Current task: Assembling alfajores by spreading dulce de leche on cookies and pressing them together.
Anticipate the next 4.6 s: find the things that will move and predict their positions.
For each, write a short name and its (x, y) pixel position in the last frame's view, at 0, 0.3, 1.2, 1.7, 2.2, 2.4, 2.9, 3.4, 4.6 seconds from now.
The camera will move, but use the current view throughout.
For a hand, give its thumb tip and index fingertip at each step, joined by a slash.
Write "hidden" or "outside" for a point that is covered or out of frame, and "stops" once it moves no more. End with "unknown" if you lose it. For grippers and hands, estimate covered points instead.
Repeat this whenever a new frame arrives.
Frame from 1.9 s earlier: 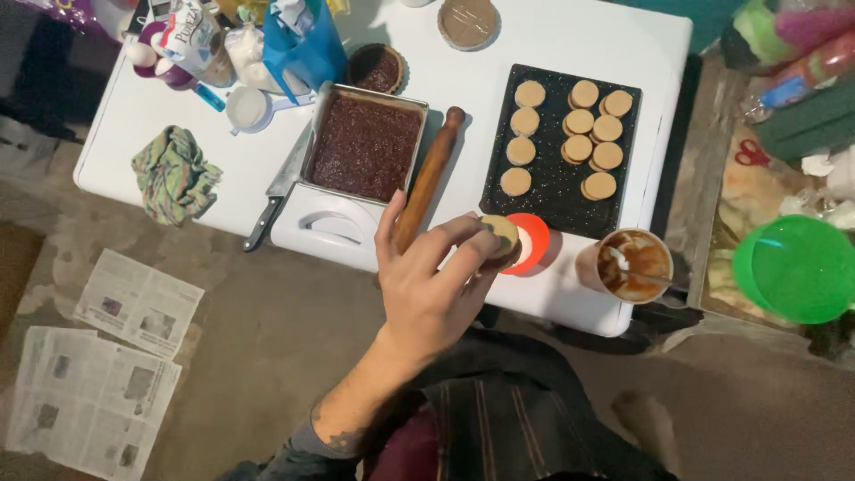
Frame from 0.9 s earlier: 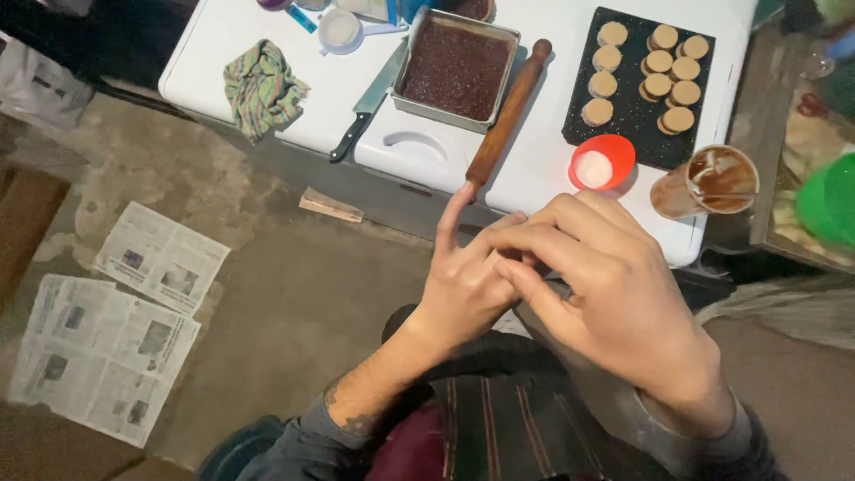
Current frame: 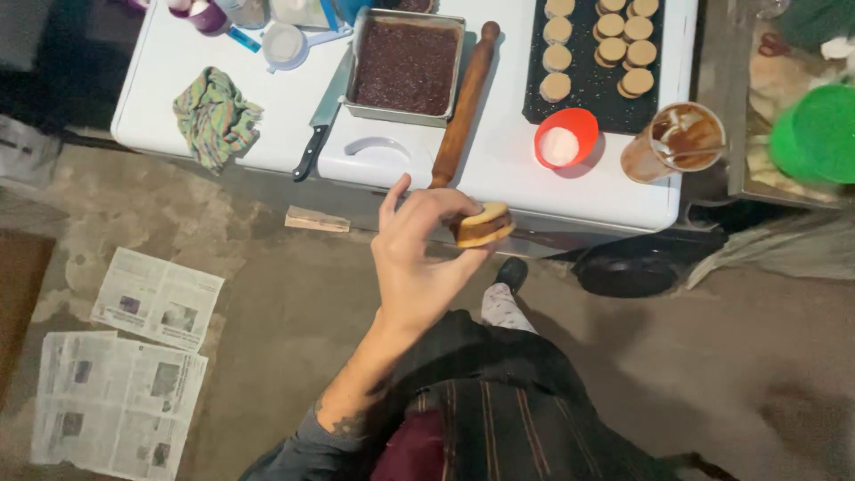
round sandwich cookie: (484, 224) (496, 208) (540, 156) (533, 162) (533, 168) (530, 170) (529, 172) (520, 176) (516, 168)
small red bowl of shredded coconut: (565, 139) (565, 139) (565, 139) (565, 139) (565, 139) (565, 139) (552, 134) (542, 139) (535, 141)
left hand: (491, 241)/(469, 214) (512, 226)/(485, 196) (547, 165)/(538, 143) (536, 165)/(533, 154) (526, 177)/(535, 148) (524, 180)/(532, 148) (521, 180)/(530, 151) (520, 179)/(523, 154) (524, 167)/(513, 145)
right hand: (772, 394)/(778, 389) (807, 427)/(819, 426) (594, 274)/(598, 266) (585, 269)/(591, 270) (555, 242)/(560, 242) (546, 230)/(540, 226) (539, 191)/(539, 193) (534, 192)/(527, 199) (529, 194)/(519, 206)

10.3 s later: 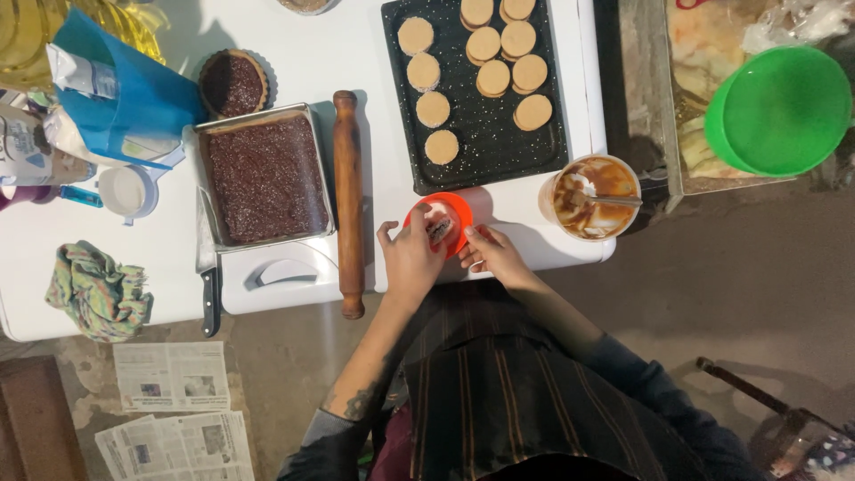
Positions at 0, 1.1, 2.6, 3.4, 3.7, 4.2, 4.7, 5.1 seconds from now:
round sandwich cookie: (438, 230) (439, 228) (438, 227) (440, 230) (441, 229) (438, 231) (448, 226) (454, 222)
left hand: (445, 232)/(428, 208) (445, 233)/(428, 208) (436, 231)/(427, 204) (445, 231)/(429, 208) (448, 229)/(426, 207) (447, 232)/(425, 210) (453, 227)/(435, 211) (444, 235)/(446, 213)
right hand: (470, 228)/(463, 244) (468, 229)/(463, 242) (467, 226)/(463, 241) (466, 230)/(462, 242) (467, 228)/(463, 242) (467, 229)/(463, 244) (469, 227)/(469, 223) (480, 223)/(482, 212)

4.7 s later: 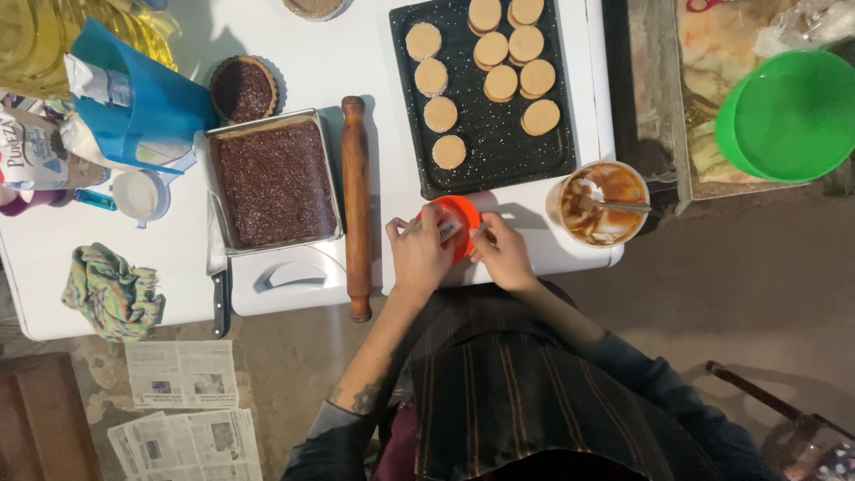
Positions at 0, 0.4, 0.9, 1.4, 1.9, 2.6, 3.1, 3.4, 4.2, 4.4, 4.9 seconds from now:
round sandwich cookie: (449, 230) (455, 226) (457, 221) (438, 201) (430, 191) (443, 113) (478, 163) (476, 158) (488, 150) stops
left hand: (454, 231)/(436, 215) (445, 239)/(447, 217) (456, 232)/(450, 211) (444, 210)/(438, 195) (421, 193)/(435, 186) (446, 117)/(440, 102) (477, 170)/(479, 154) (472, 166)/(474, 155) (481, 149)/(466, 142) (462, 202)/(440, 212) (440, 237)/(447, 201)
right hand: (470, 231)/(470, 227) (480, 227)/(483, 216) (480, 225)/(483, 215) (479, 227)/(483, 220) (480, 226)/(481, 220) (477, 228)/(478, 226) (475, 228)/(475, 228) (479, 233)/(477, 236) (483, 237)/(483, 251) (488, 240)/(497, 257) (584, 296)/(592, 291)

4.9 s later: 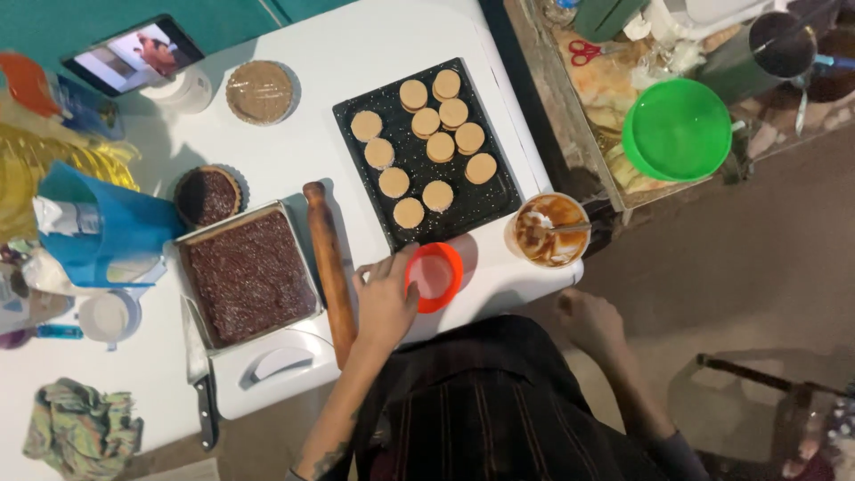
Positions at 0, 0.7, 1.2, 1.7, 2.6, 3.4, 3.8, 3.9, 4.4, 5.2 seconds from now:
round sandwich cookie: (441, 147) (441, 147) (441, 147) (441, 147) (441, 147) (434, 159) (443, 169) (444, 171) (423, 223) (411, 276)
metal spoon: (568, 228) (578, 234) (560, 228) (560, 226) (583, 219) (576, 182) (574, 182) (566, 188) (538, 202) (451, 273)
left hand: (415, 285)/(414, 251) (547, 275)/(505, 217) (570, 267)/(517, 218) (571, 260)/(520, 219) (560, 265)/(502, 210) (433, 162)/(413, 156) (449, 172)/(414, 163) (450, 175)/(418, 163) (425, 218)/(423, 214) (433, 283)/(402, 264)
right hand: (554, 311)/(560, 305) (580, 230)/(593, 230) (551, 243)/(559, 243) (566, 248)/(563, 238) (612, 204)/(608, 210) (598, 205)/(583, 201) (592, 208)/(583, 203) (591, 211)/(585, 209) (555, 206)/(544, 213) (478, 284)/(467, 269)

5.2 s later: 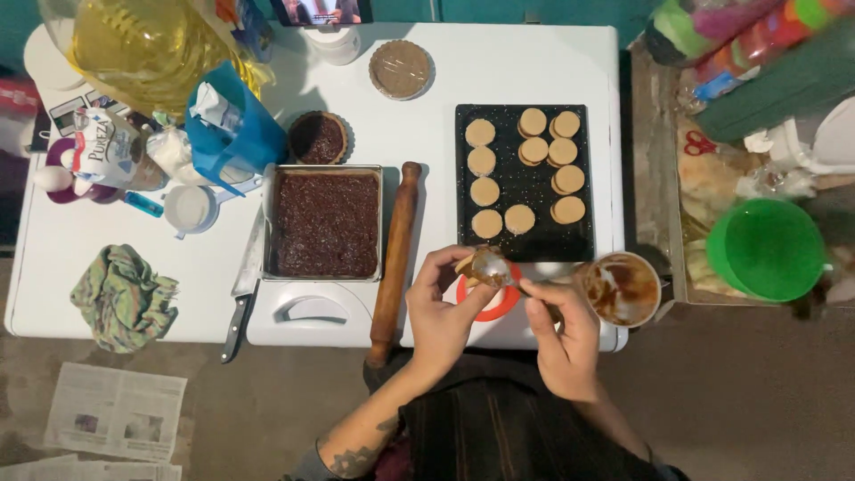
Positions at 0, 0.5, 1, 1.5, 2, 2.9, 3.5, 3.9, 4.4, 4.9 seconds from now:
round sandwich cookie: (478, 267) (474, 278) (500, 284) (505, 291) (515, 295) (522, 294) (516, 292) (519, 301) (541, 311) (530, 305)
metal spoon: (513, 282) (519, 304) (527, 323) (555, 296) (560, 318) (558, 314) (553, 305) (549, 306) (558, 341) (552, 325)
left hand: (493, 284)/(472, 254) (487, 291)/(467, 261) (504, 295)/(482, 270) (510, 297)/(489, 273) (515, 304)/(495, 283) (511, 302)/(495, 273) (506, 299)/(493, 278) (494, 304)/(486, 286) (505, 306)/(504, 306) (492, 311)/(492, 297)
right hand: (532, 304)/(527, 286) (542, 320)/(537, 305) (575, 339)/(575, 332) (577, 322)/(580, 305) (586, 330)/(596, 318) (579, 329)/(587, 313) (568, 330)/(570, 313) (565, 335)/(563, 318) (573, 353)/(592, 348) (562, 345)/(573, 328)

